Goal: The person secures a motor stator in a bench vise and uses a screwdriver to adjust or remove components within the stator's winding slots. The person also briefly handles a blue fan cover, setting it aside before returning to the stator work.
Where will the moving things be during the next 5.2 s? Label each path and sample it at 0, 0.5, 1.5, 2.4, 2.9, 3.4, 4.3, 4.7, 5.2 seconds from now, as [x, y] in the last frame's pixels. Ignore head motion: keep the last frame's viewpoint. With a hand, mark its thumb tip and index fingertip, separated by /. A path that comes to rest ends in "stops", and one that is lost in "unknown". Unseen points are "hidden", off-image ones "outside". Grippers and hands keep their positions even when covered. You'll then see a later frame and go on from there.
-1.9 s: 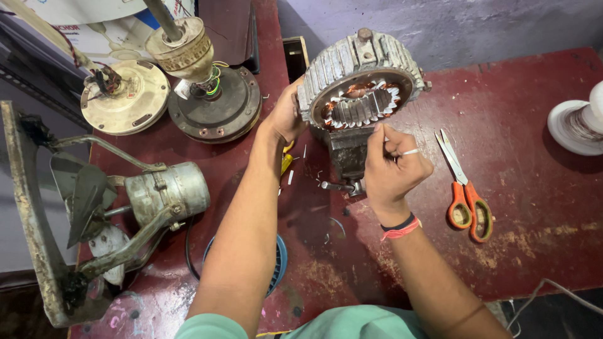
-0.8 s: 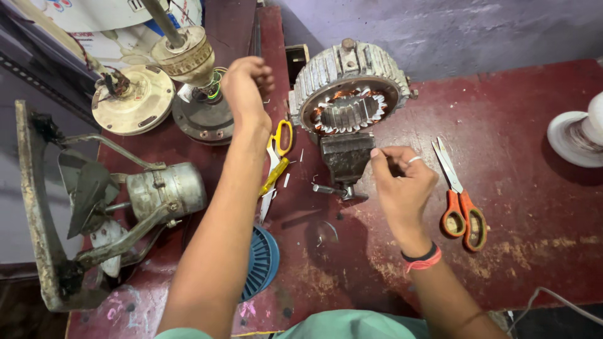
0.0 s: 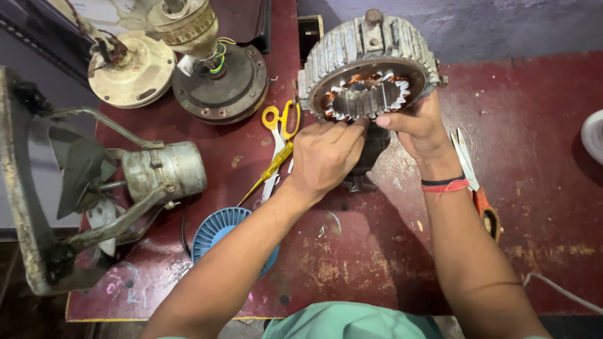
yellow-handled screwdriver: [273, 166] [273, 166] [273, 166] [281, 154] [283, 151] [319, 187] [433, 224] [424, 221] [422, 207]
left hand: [361, 132]/[365, 122] [367, 135]/[359, 130] [367, 143]/[370, 126] [297, 118]/[292, 122] [283, 155]/[277, 148] [330, 186]/[334, 164] [361, 152]/[367, 118] [362, 152]/[368, 118] [366, 151]/[361, 125]
right hand: [381, 120]/[384, 71] [371, 122]/[377, 81] [370, 116]/[381, 78] [454, 142]/[453, 126] [380, 193]/[379, 189] [321, 204]/[326, 181] [408, 158]/[421, 161] [408, 152]/[413, 153] [402, 153]/[414, 152]

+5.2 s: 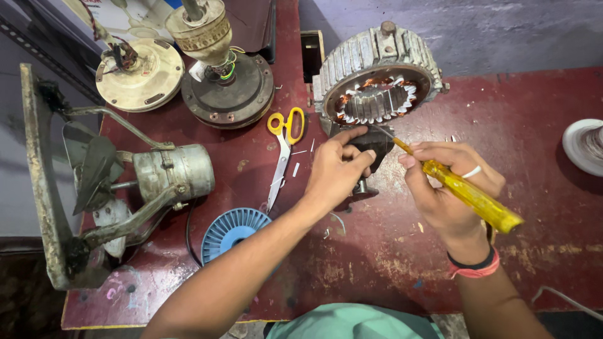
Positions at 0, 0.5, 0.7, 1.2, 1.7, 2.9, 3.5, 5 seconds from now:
yellow-handled screwdriver: [456, 185] [449, 170] [452, 160] [458, 148] [443, 150] [503, 158] [476, 175] [413, 181]
left hand: [371, 154]/[364, 130] [372, 146]/[370, 129] [376, 134]/[374, 130] [372, 129]/[374, 132] [371, 129]/[376, 132] [374, 131]/[375, 133] [373, 130]/[373, 134] [388, 160]/[373, 163]
right hand: [408, 154]/[420, 153] [407, 148]/[415, 141] [407, 142]/[417, 138] [408, 137]/[415, 132] [399, 133]/[405, 130] [451, 135]/[464, 135] [427, 141]/[440, 145] [376, 135]/[378, 99]

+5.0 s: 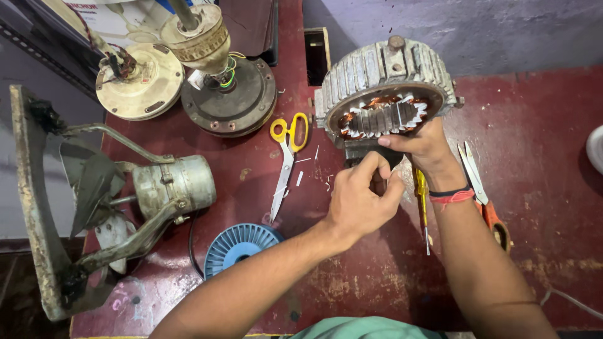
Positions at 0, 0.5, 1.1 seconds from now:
left hand: [397, 173]/[381, 177] [383, 154]/[378, 142] [381, 148]/[376, 146]

